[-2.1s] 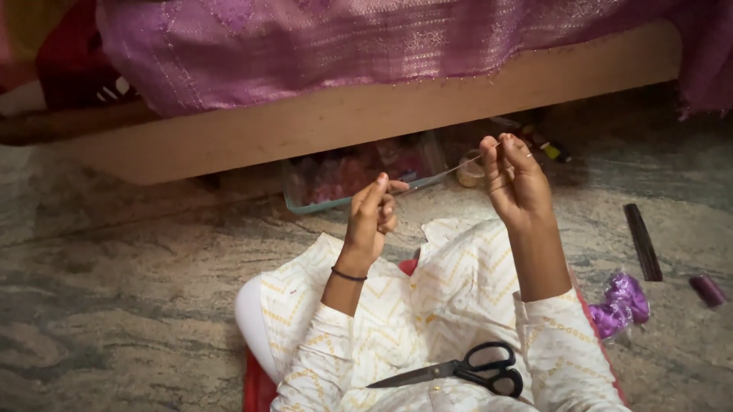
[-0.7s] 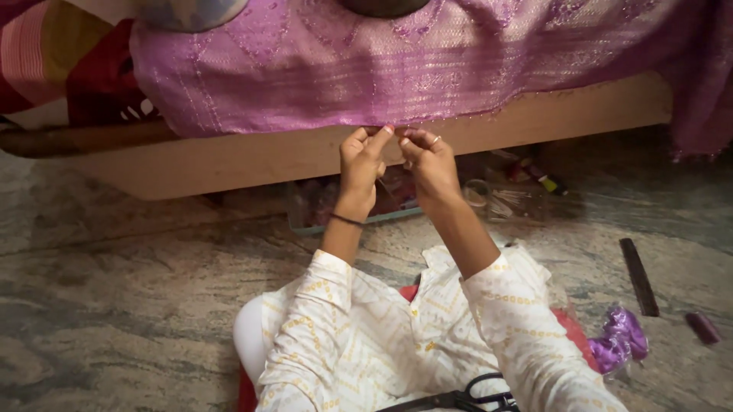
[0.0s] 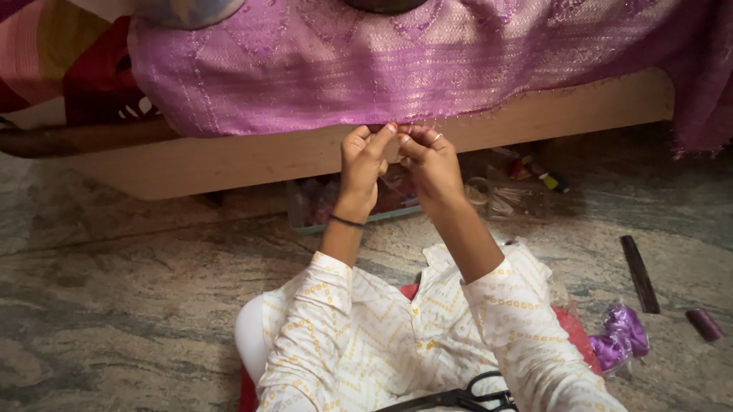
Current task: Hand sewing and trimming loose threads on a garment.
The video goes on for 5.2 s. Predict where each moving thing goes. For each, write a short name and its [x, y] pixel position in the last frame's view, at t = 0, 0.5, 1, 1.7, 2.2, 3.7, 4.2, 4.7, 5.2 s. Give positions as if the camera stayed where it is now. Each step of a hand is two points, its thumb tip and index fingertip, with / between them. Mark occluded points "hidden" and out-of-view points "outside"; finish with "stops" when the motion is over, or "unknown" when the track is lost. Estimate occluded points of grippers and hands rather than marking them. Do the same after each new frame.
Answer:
right hand: [403, 136]/[403, 129] [406, 136]/[410, 130] [409, 138]/[409, 131] [410, 136]/[411, 131] [409, 133]/[413, 131] [408, 139]/[407, 133] [407, 136]/[407, 131] [405, 134]/[408, 128] [403, 117]/[410, 110]

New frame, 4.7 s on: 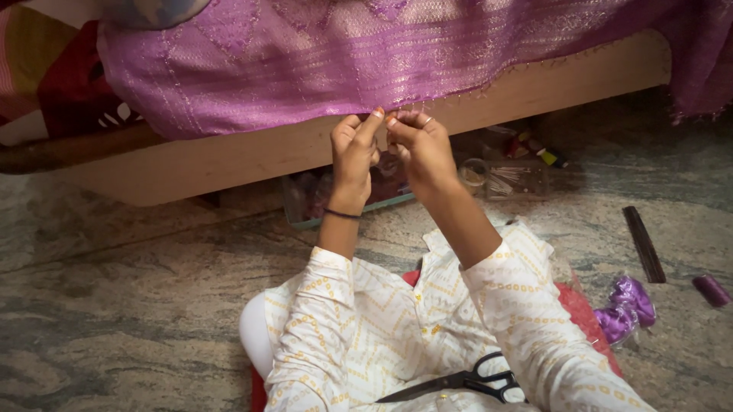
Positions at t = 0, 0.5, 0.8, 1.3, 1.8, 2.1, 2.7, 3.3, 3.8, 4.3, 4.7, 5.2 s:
needle with purple thread: [386, 118] [381, 112] [414, 145] [459, 164] [507, 177] [515, 178] [393, 131] [412, 171] [411, 168] [397, 173] [380, 196] [423, 178]
left hand: [377, 111]/[372, 128] [381, 111]/[382, 117] [381, 123]/[385, 124] [403, 148]/[410, 140] [399, 110]/[405, 104] [395, 107]/[401, 104] [392, 138]/[390, 131] [402, 186]/[406, 184] [404, 180]/[409, 178] [409, 193]/[407, 185] [356, 184]/[360, 178] [391, 138]/[392, 136]
right hand: [392, 123]/[395, 117] [387, 106]/[393, 98] [427, 121]/[426, 118] [518, 198]/[515, 198] [610, 236]/[609, 235] [641, 244]/[640, 244] [528, 222]/[526, 216] [438, 196]/[439, 193] [435, 190]/[434, 186] [421, 195]/[417, 172] [452, 254]/[450, 244] [489, 384]/[487, 387]

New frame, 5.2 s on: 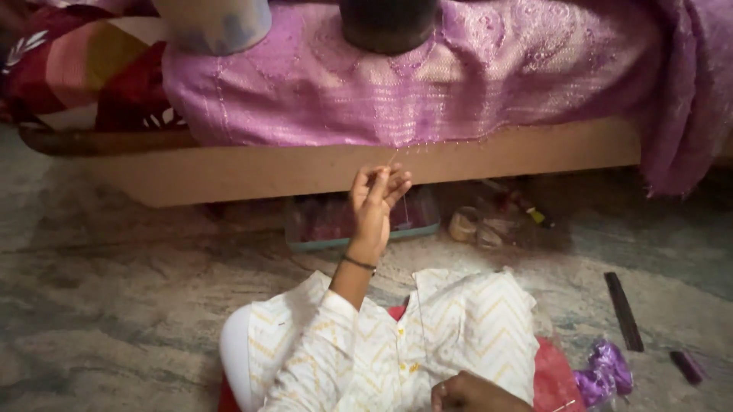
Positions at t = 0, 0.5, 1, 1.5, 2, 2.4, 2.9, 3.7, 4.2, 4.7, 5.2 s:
needle with purple thread: [407, 212] [399, 197] [388, 165] [389, 157] [389, 155] [381, 145] [382, 138] [385, 140] [385, 143] [389, 142] [399, 135]
left hand: [383, 173]/[385, 172] [385, 166]/[387, 167] [381, 161]/[383, 165] [377, 156]/[380, 159] [382, 154]/[381, 158] [375, 134]/[382, 145] [378, 117]/[381, 151] [377, 119]/[388, 139] [381, 122]/[385, 147] [383, 136]/[381, 151] [393, 137]/[392, 132]
right hand: outside [483, 360]/[481, 359] [399, 164]/[392, 158] [395, 154]/[392, 153] [395, 158]/[397, 152] [385, 160]/[384, 147] [395, 158]/[382, 143] [396, 154]/[392, 150] [394, 164]/[386, 154] [398, 150]/[393, 143] [406, 135]/[405, 137]

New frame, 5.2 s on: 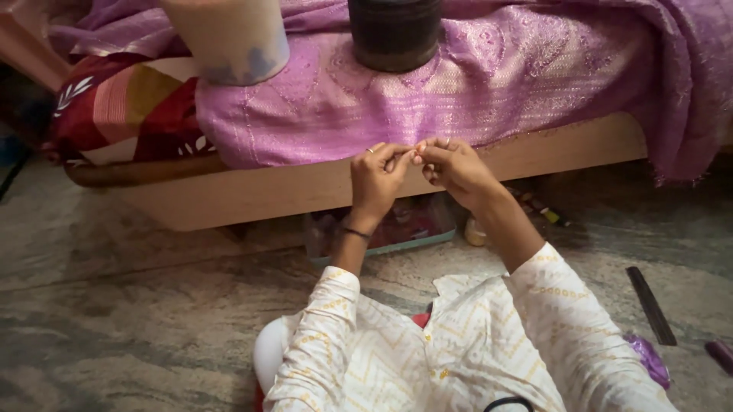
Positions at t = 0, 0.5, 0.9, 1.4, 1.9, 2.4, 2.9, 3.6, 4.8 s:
needle with purple thread: [415, 150] [418, 140] [410, 157] [403, 170] [400, 162] [415, 162] [412, 164] [418, 154] [412, 152]
left hand: [410, 153]/[408, 148] [414, 142]/[418, 142] [402, 160]/[405, 155] [399, 170]/[396, 173] [391, 156]/[398, 159] [410, 156]/[414, 162] [409, 155]/[412, 157] [416, 133]/[418, 152] [410, 149]/[408, 149]
right hand: [422, 149]/[420, 152] [421, 135]/[417, 136] [417, 158]/[416, 154] [424, 164]/[423, 167] [427, 159]/[423, 162] [428, 161]/[424, 162] [419, 163]/[420, 157] [422, 172]/[412, 162] [417, 158]/[419, 153]

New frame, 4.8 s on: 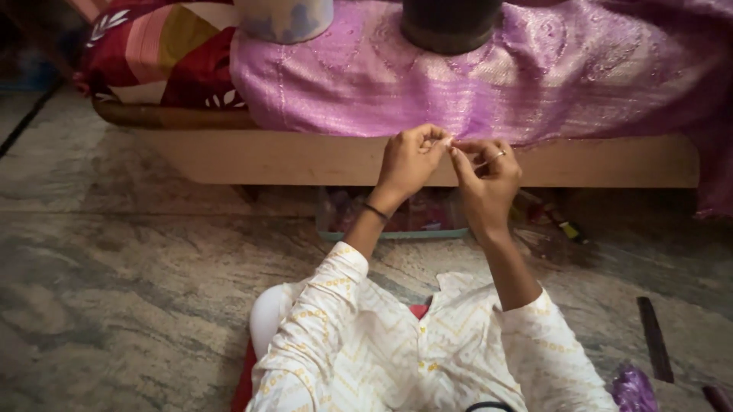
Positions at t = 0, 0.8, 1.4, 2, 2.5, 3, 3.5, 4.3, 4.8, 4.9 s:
black-handled scissors: [487, 407] [487, 407] [487, 407] [487, 407] outside [477, 383] [509, 313] [505, 224] [503, 217] [504, 217]
needle with purple thread: [450, 143] [427, 159] [434, 164] [430, 164] [425, 163] [418, 181] stops
left hand: [447, 139]/[445, 138] [416, 161]/[416, 159] [429, 162]/[427, 162] [423, 166]/[419, 168] [426, 149]/[423, 153] [425, 151]/[428, 154] [425, 155]/[425, 158] [410, 154]/[414, 155] stops
right hand: [456, 150]/[459, 145] [449, 159]/[448, 160] [448, 149]/[443, 152] [447, 162]/[442, 166] outside [473, 405]/[483, 409] [491, 325]/[506, 320] [490, 255]/[518, 249] [513, 247]/[515, 222] [519, 247]/[514, 220]

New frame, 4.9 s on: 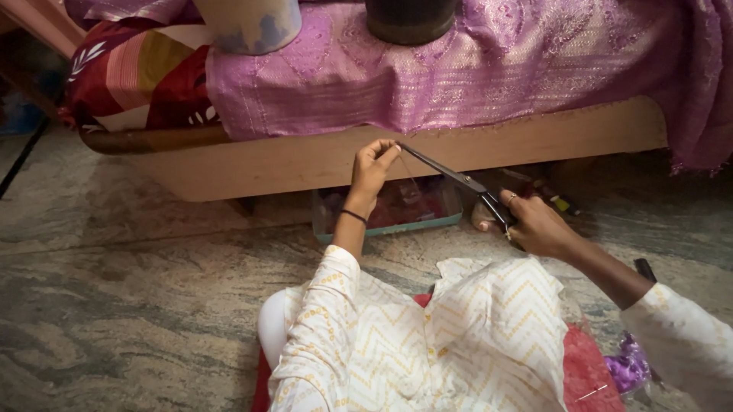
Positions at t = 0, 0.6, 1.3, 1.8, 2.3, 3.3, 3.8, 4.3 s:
black-handled scissors: [482, 192] [483, 318] [443, 403] [446, 401] [450, 404] stops
needle with purple thread: [409, 171] [391, 197] [394, 195] [406, 188] [410, 184] [391, 273] [452, 282] [437, 293]
left hand: [398, 147]/[400, 150] [393, 150]/[390, 149] [393, 145]/[391, 149] [407, 148]/[404, 153] [413, 148]/[405, 145] [288, 228]/[287, 227] [365, 303]/[364, 300] [419, 352]/[422, 354]
right hand: [509, 225]/[502, 199] [484, 343]/[493, 332] outside/[460, 406] outside/[464, 407] outside/[482, 408] [483, 290]/[476, 292] [555, 283]/[561, 297] [491, 302]/[492, 301]

